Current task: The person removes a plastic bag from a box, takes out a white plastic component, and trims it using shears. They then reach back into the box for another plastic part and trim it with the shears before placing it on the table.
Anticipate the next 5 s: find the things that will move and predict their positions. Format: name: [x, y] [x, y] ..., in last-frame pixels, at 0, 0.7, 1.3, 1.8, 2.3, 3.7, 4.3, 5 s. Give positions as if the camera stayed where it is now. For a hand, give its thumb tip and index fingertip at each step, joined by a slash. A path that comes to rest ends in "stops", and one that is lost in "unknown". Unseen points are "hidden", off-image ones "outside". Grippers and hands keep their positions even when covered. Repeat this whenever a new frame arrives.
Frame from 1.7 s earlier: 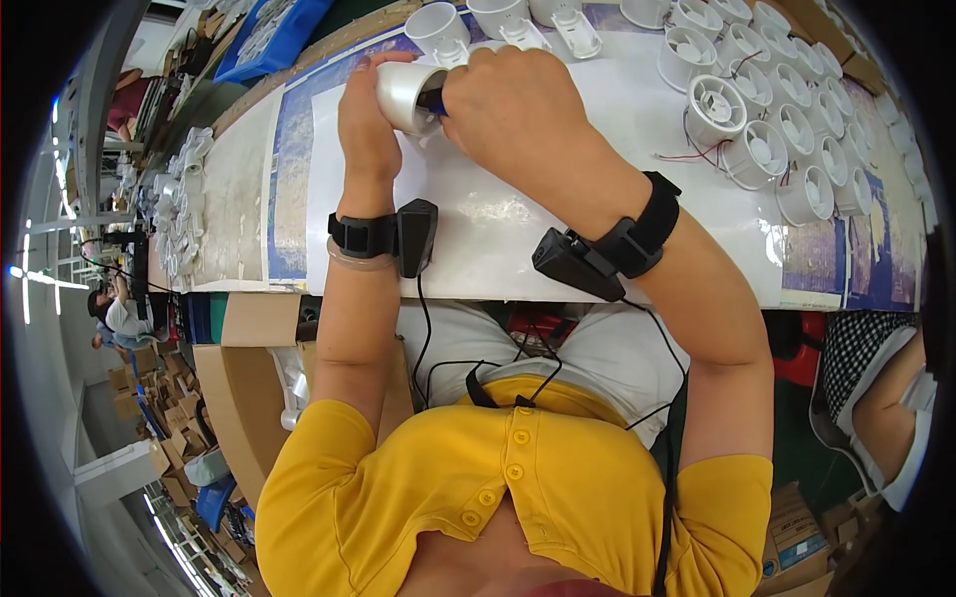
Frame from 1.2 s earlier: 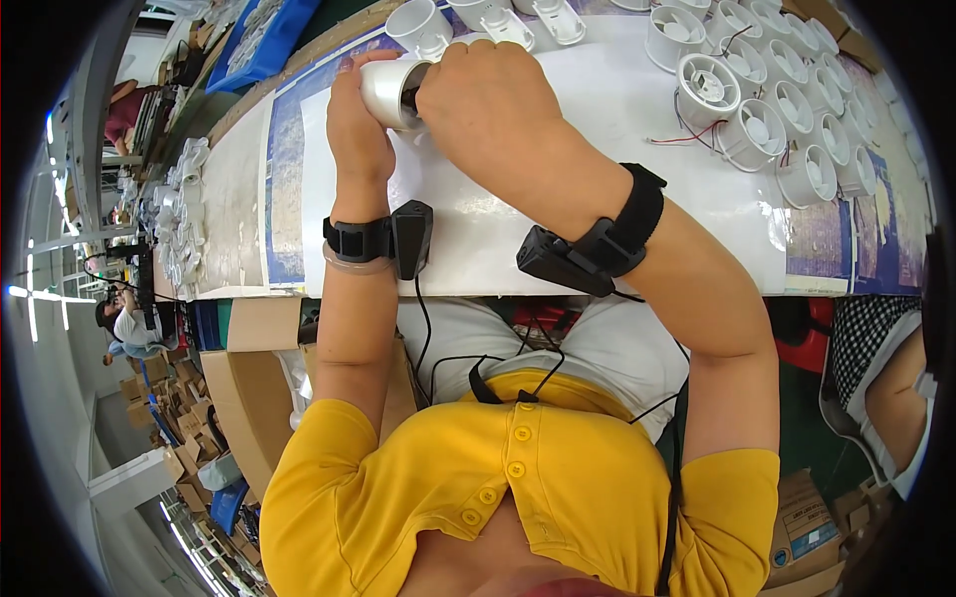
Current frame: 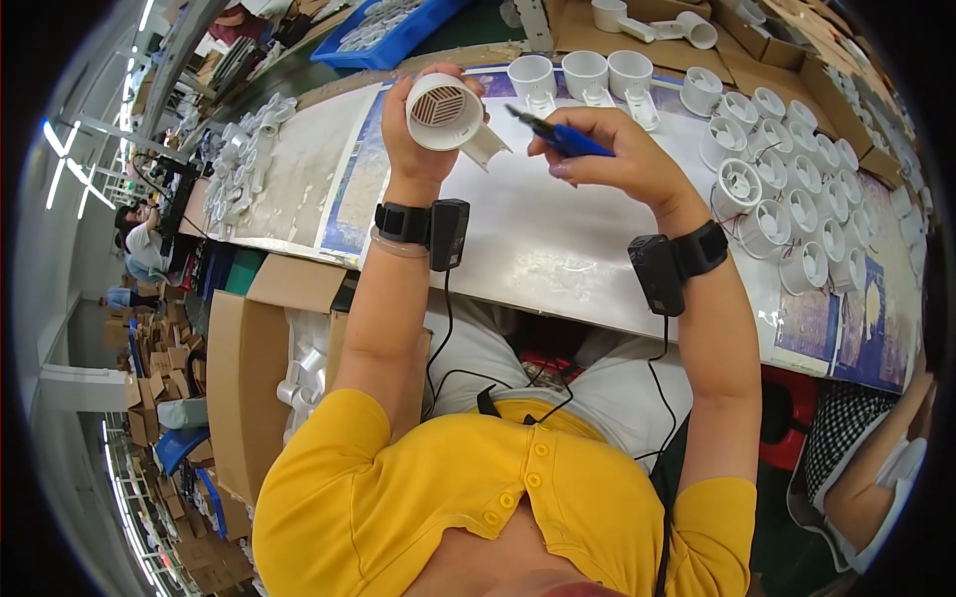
blue-handled shears: [562, 136] [543, 125] [540, 134] [579, 93] [585, 91] [568, 122] [483, 269] [504, 246]
white plastic fan housing: [445, 115] [447, 117] [462, 107] [422, 108] [429, 111] [492, 82] stops
left hand: [403, 78]/[456, 69] [408, 87]/[465, 76] [397, 90]/[443, 72] [411, 94]/[454, 73] [417, 92]/[467, 78] [354, 128]/[407, 120] [224, 369]/[237, 357] [335, 353]/[318, 351]
right hand: [565, 175]/[540, 155] [520, 167]/[515, 141] [519, 160]/[522, 133] [565, 104]/[546, 102] [579, 91]/[553, 100] [563, 107]/[547, 125] [480, 264]/[482, 286] [500, 247]/[503, 260]

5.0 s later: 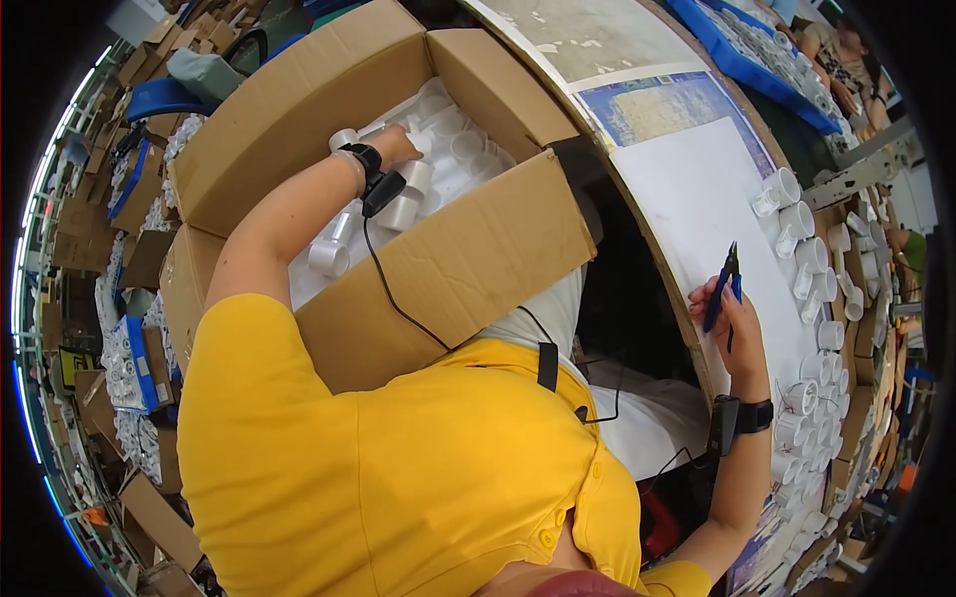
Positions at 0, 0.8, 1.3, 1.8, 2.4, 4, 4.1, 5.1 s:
blue-handled shears: [726, 287] [805, 254] [833, 302] [824, 294] [829, 299] [832, 304] [830, 303] [800, 277]
white plastic fan housing: [417, 143] [761, 168] [814, 263] [804, 265] [807, 258] [796, 222] stops
left hand: [423, 158]/[403, 140] [752, 211]/[746, 117] [803, 289]/[827, 207] [822, 222]/[818, 200] [793, 209]/[791, 203] [786, 183]/[800, 230] [788, 184]/[802, 230] [789, 180]/[802, 203]
right hand: [729, 286]/[709, 289] [789, 248]/[781, 225] [831, 294]/[820, 267] [814, 290]/[810, 265] [801, 284]/[819, 271] [844, 314]/[832, 278] [843, 314]/[830, 277] [790, 284]/[811, 273]

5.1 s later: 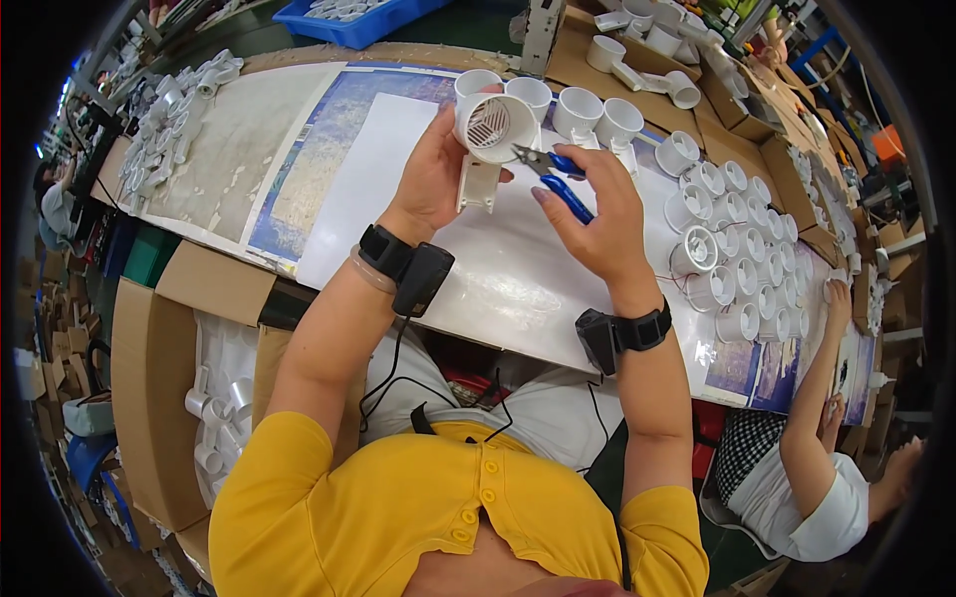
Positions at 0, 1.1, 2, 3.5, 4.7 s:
blue-handled shears: [556, 173] [518, 178] [515, 180] [538, 193] [646, 147]
white plastic fan housing: [496, 130] [485, 151] [497, 158] [460, 142] [410, 95]
left hand: [445, 102]/[495, 93] [459, 107]/[504, 109] [482, 116]/[516, 118] [422, 93]/[475, 96] [392, 69]/[415, 86]
right hand: [549, 194]/[565, 154] [534, 202]/[554, 186] [541, 203]/[542, 195] [539, 230]/[527, 204] [618, 154]/[625, 132]

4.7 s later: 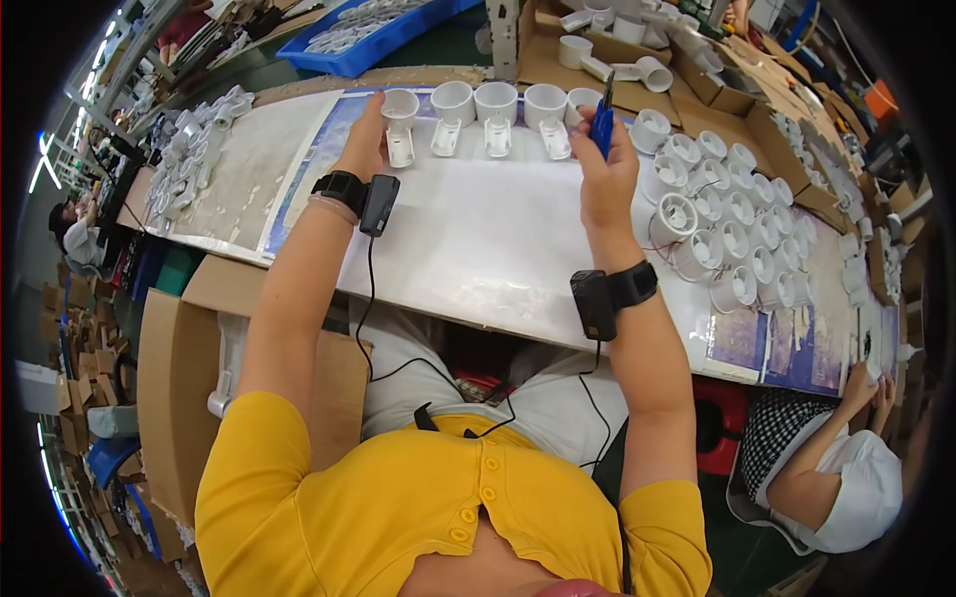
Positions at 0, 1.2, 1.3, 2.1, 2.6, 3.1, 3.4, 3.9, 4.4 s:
blue-handled shears: [602, 122] [468, 227] [471, 228] [480, 228] [608, 237] [568, 288] [613, 271] [641, 255] [641, 235]
white plastic fan housing: hidden hidden hidden [196, 270] [483, 175] [524, 188] [563, 170] [575, 174] [589, 183]
left hand: [379, 90]/[403, 104] [215, 335]/[226, 332] [252, 363]/[245, 352] [190, 293]/[180, 258] [420, 164]/[478, 142] [476, 152]/[551, 134] [513, 129]/[592, 125] [516, 166]/[568, 110] [551, 190]/[569, 109]
right hand: [575, 133]/[581, 112] [473, 257]/[465, 248] [475, 251]/[468, 242] [473, 252]/[467, 238] [546, 261]/[561, 230] [551, 277]/[571, 255] [581, 265]/[604, 244] [591, 253]/[620, 235] [602, 226]/[622, 217]

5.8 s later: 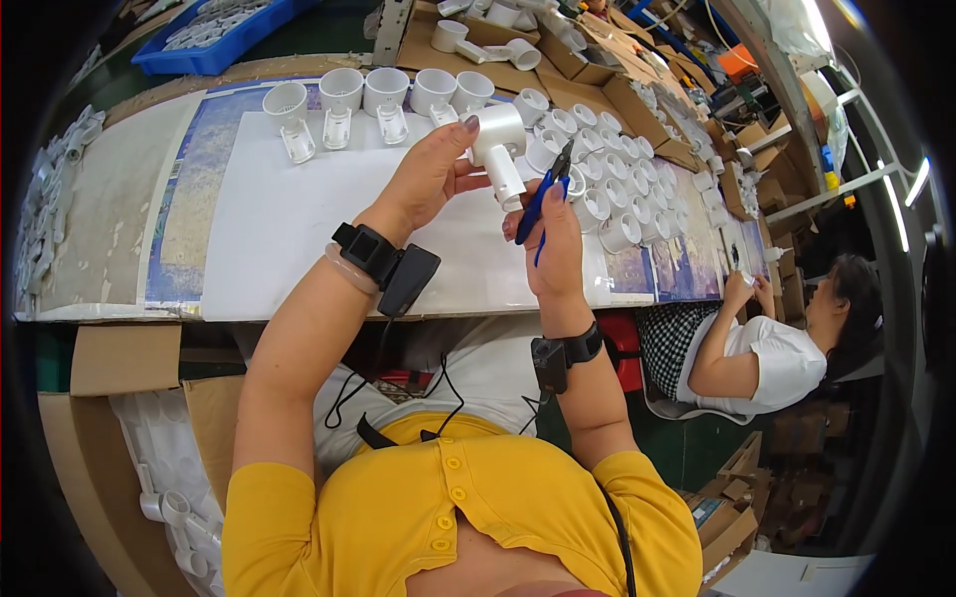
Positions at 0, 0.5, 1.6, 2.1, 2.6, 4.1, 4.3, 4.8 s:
blue-handled shears: [548, 194] [549, 189] [506, 206] [528, 194] [479, 166] [435, 148] [432, 144] [458, 173]
white plastic fan housing: [497, 134] [492, 136] [468, 137] [459, 158] [454, 158] [417, 142] stops
left hand: [470, 120]/[488, 126] [478, 121]/[470, 116] [439, 103]/[480, 110] [436, 110]/[476, 117] [436, 111]/[474, 119] [403, 105]/[436, 106] stops
right hand: [547, 189]/[523, 187] [546, 185]/[517, 178] [483, 217]/[504, 195] [526, 212]/[542, 177] [532, 178]/[528, 160] [488, 174]/[481, 165] [486, 180]/[465, 155] [464, 187]/[450, 155]

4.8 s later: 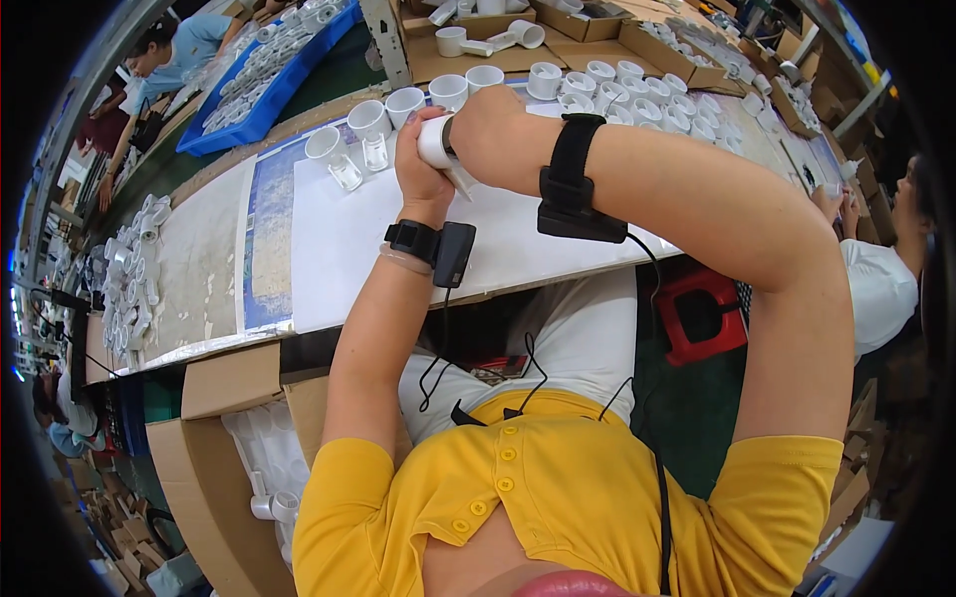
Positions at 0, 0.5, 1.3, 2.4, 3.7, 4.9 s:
blue-handled shears: [481, 159] [512, 180] [565, 113] [535, 171] [510, 236] [526, 297]
white plastic fan housing: [438, 143] [441, 143] [510, 124] [517, 127] [515, 142] [515, 142]
left hand: [413, 118]/[441, 109] [398, 119]/[427, 109] [452, 104]/[497, 112] [503, 129]/[495, 94] outside [171, 463]/[182, 450]
right hand: [495, 170]/[476, 146] [538, 185]/[511, 169] [535, 122]/[524, 106] [550, 115]/[505, 109] [523, 250]/[508, 221] [514, 306]/[509, 294]

